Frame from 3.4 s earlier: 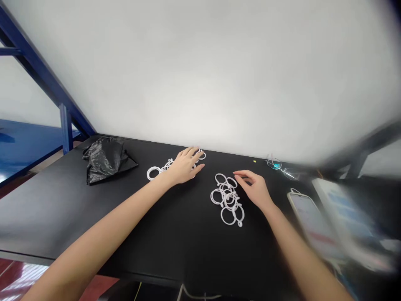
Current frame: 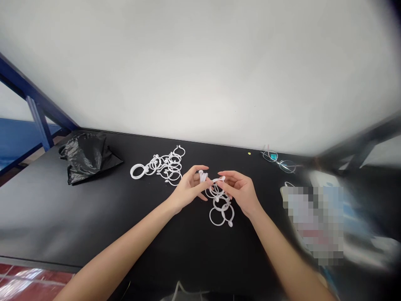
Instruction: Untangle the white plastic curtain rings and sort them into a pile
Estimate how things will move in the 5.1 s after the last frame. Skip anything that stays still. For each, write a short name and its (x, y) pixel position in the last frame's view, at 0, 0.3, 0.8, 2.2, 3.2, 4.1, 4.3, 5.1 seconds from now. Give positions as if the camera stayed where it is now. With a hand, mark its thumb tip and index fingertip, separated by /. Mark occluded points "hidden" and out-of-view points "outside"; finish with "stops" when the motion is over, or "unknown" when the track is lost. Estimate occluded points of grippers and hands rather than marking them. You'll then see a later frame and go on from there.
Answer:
bunch of white curtain rings: (209, 180) (208, 180) (210, 180) (216, 192) (215, 191) (202, 183) (211, 195) (217, 192)
left hand: (213, 181)/(210, 170) (213, 185)/(207, 171) (209, 175)/(204, 166) (219, 194)/(210, 163) (207, 179)/(227, 183) (218, 208)/(227, 205) (228, 232)/(227, 220) (233, 234)/(231, 228)
right hand: (218, 183)/(217, 176) (218, 180)/(220, 175) (222, 177)/(222, 178) (225, 184)/(210, 180) (227, 185)/(211, 173) (222, 200)/(209, 177) (225, 201)/(201, 193) (210, 192)/(205, 192)

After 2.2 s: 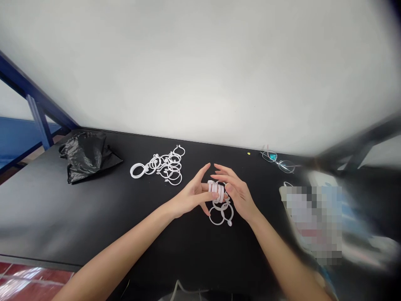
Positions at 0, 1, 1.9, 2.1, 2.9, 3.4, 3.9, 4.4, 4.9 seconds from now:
bunch of white curtain rings: (216, 191) (215, 191) (202, 183) (211, 194) (217, 191) (220, 195) (215, 199) (213, 194) (213, 195)
left hand: (219, 194)/(209, 163) (207, 178)/(227, 182) (218, 207)/(227, 204) (228, 231)/(227, 219) (233, 233)/(231, 227) (235, 234)/(236, 230) (233, 223)/(230, 232) (226, 207)/(227, 231) (208, 189)/(206, 223)
right hand: (224, 183)/(210, 179) (227, 185)/(211, 172) (222, 199)/(209, 176) (225, 200)/(201, 192) (210, 191)/(205, 192) (214, 185)/(209, 191) (211, 186)/(199, 191) (217, 185)/(201, 186) (215, 207)/(208, 195)

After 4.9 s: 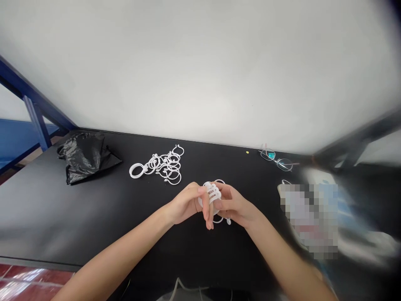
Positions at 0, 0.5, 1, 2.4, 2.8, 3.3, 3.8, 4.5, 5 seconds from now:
bunch of white curtain rings: (212, 193) (215, 191) (208, 197) (209, 189) (211, 191) (212, 187) (169, 170) (148, 168) hidden
bunch of white curtain rings: (220, 214) (220, 214) (220, 214) (220, 214) (220, 214) (220, 214) (220, 214) (220, 214) (217, 204)
left hand: (206, 186)/(205, 220) (213, 195)/(212, 179) (210, 195)/(215, 193) (203, 189)/(206, 189) (202, 189)/(196, 197) (205, 186)/(206, 192) (174, 168)/(175, 173) (147, 171)/(147, 160) (207, 199)/(206, 187)
right hand: (214, 205)/(207, 193) (212, 200)/(211, 200) (208, 191)/(202, 206) (202, 195)/(204, 204) (206, 194)/(207, 206) (208, 192)/(208, 204) (220, 175)/(215, 173) (230, 169)/(227, 169) (225, 202)/(222, 193)

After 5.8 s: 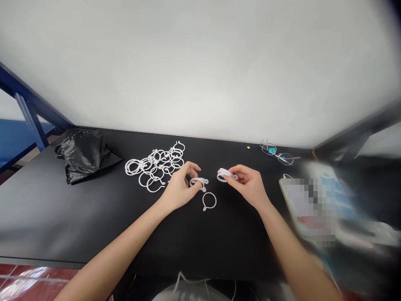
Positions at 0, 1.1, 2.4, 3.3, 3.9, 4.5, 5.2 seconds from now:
bunch of white curtain rings: (212, 179) (208, 188) (206, 187) (210, 193) (209, 196) (211, 201) (215, 205)
left hand: (200, 183)/(201, 173) (211, 179)/(212, 176) (199, 166)/(214, 173) (228, 235)/(232, 219) (227, 217)/(229, 223) (227, 210)/(233, 225) (210, 201)/(206, 199)
right hand: (224, 177)/(227, 177) (216, 185)/(212, 181) (225, 181)/(219, 184) (209, 196)/(202, 185) (208, 188)/(202, 187) (210, 185)/(198, 192) (223, 204)/(217, 205)

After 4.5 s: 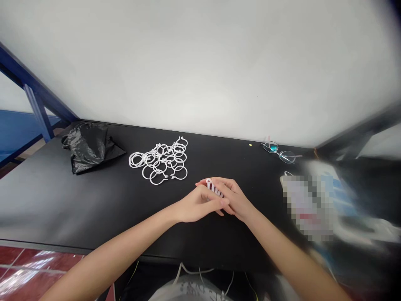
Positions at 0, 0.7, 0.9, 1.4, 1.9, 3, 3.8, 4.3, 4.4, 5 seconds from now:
bunch of white curtain rings: (215, 189) (218, 192) (212, 191) (211, 189) (206, 188) (205, 191) (205, 191) (204, 193) (203, 192) (205, 188)
left hand: (229, 200)/(234, 216) (214, 190)/(209, 190) (214, 193)/(220, 171) (208, 191)/(216, 182) (204, 187)/(206, 184) (205, 192)/(207, 191) (215, 192)/(211, 194) (213, 191)/(211, 194) (211, 193)/(213, 191) (211, 185)/(210, 190)
right hand: (213, 177)/(201, 184) (226, 194)/(220, 197) (219, 197)/(216, 199) (200, 199)/(203, 203) (207, 186)/(197, 197) (208, 189)/(198, 205) (210, 191)/(197, 209) (209, 195)/(194, 210) (210, 194)/(195, 210) (204, 194)/(201, 201)

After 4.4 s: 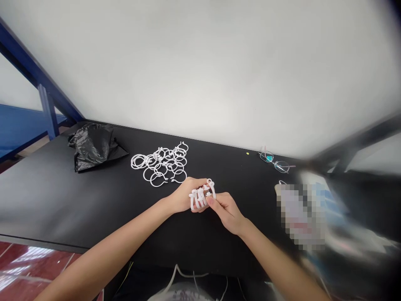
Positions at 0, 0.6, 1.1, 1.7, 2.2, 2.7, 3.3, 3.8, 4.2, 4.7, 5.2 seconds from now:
pile of white curtain rings: (162, 163) (162, 163) (162, 163) (162, 163) (162, 163) (162, 163) (162, 163) (162, 163) (162, 163) (169, 165) (186, 173)
bunch of white curtain rings: (202, 196) (204, 192) (205, 191) (208, 186) (205, 189) (214, 183) (217, 183) (224, 178) (199, 164) hidden hidden
left hand: (209, 197)/(210, 195) (209, 189)/(208, 194) (200, 190)/(196, 196) (203, 184)/(205, 183) (208, 192)/(208, 185) (207, 182)/(206, 187) (208, 182)/(200, 197) (197, 169)/(195, 171) (155, 159)/(154, 150) (168, 168)/(166, 151) (189, 177)/(191, 158)
right hand: (208, 197)/(193, 212) (203, 197)/(199, 203) (205, 193)/(200, 205) (203, 197)/(201, 195) (195, 209)/(197, 201) (204, 190)/(204, 190) (210, 187)/(207, 199) (215, 180)/(208, 188) (185, 172)/(192, 182) (176, 168)/(179, 153) (185, 181)/(189, 158)

